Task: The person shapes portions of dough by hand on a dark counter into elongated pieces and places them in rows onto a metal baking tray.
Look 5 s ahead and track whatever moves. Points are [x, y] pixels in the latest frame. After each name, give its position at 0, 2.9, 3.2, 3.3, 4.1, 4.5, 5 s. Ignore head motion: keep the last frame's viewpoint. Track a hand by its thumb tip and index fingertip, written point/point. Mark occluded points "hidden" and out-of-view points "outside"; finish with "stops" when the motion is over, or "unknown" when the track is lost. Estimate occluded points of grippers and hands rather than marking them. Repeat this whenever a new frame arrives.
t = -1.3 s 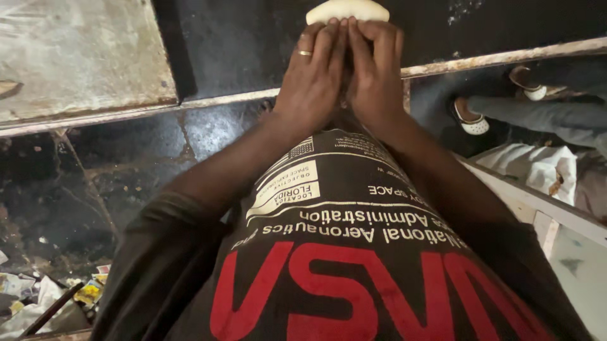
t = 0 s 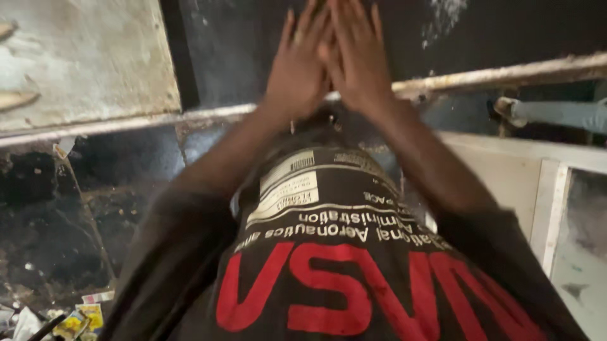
hand-rolled tapered dough piece: hidden [330, 84] [332, 12] [334, 44] [304, 55] [299, 58] [322, 70]
left hand: [339, 63]/[337, 21] [332, 94]/[324, 41] [315, 13]/[304, 8] [329, 60]/[320, 9] [279, 54]/[262, 30] [294, 77]/[286, 46] [311, 70]/[305, 34]
right hand: [321, 48]/[334, 6] [322, 103]/[325, 35] unknown

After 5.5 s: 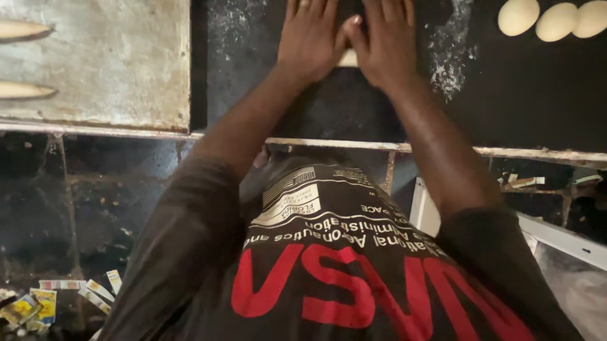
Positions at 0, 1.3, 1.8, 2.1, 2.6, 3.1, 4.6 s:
hand-rolled tapered dough piece: [348, 59] [348, 39] [347, 60] [347, 73] [345, 96] [370, 88] [335, 91]
right hand: [346, 40]/[358, 2] [348, 36]/[366, 18] unknown

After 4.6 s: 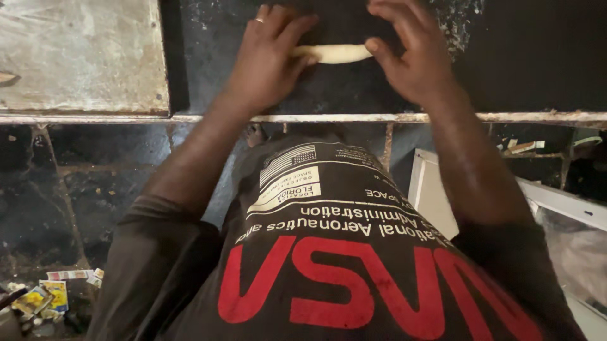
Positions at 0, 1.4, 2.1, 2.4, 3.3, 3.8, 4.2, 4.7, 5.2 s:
hand-rolled tapered dough piece: [336, 54] hidden [344, 21] [350, 12] [342, 60] [337, 4] [335, 26] [333, 52] [324, 82]

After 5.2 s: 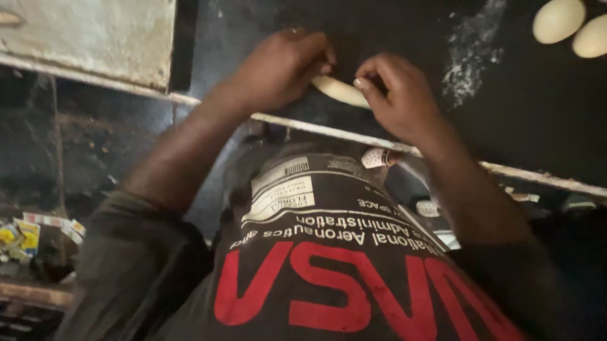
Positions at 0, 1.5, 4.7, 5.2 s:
hand-rolled tapered dough piece: [340, 91] [359, 89] outside outside
left hand: [323, 74]/[322, 63] [328, 68]/[330, 46] unknown
right hand: [354, 91]/[360, 75] [388, 92]/[400, 72] outside outside

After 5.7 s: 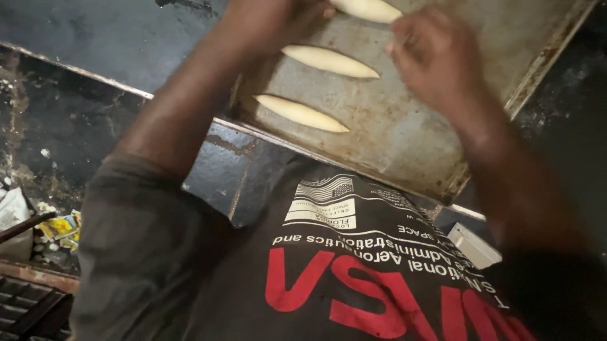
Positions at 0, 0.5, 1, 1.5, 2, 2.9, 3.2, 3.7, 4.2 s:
tapered dough piece: [330, 62] [324, 60] [332, 61] [336, 64] outside stops
round dough portion: hidden hidden hidden hidden hidden hidden outside [530, 74] [521, 77]
left hand: [322, 26]/[321, 4] [295, 60]/[309, 42] [296, 53]/[311, 38] [295, 55]/[310, 37] [218, 63]/[221, 42] [405, 64]/[406, 45] [416, 47]/[417, 31] [424, 47]/[422, 31] [438, 59]/[434, 45]
right hand: [391, 50]/[399, 36] [332, 83]/[327, 50] [345, 88]/[340, 50] [368, 92]/[366, 68] [410, 115]/[413, 92] outside outside outside [542, 48]/[540, 47]

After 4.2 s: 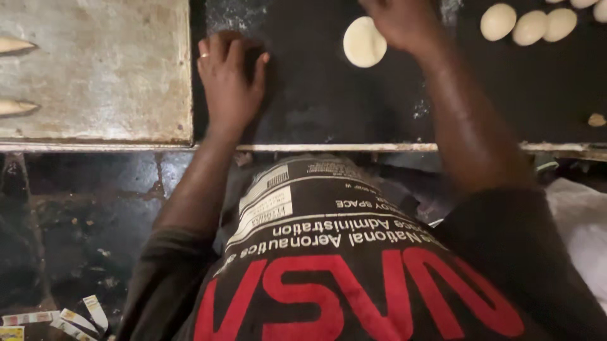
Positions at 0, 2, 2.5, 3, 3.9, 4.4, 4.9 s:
round dough portion: [365, 42] hidden hidden [334, 70] [326, 95] [328, 113] [327, 106]
left hand: [264, 57]/[251, 46] [261, 59]/[248, 54] [255, 57]/[244, 48] [251, 56]/[238, 50] [315, 95]/[314, 78] [310, 127]/[315, 106] [311, 115]/[316, 97]

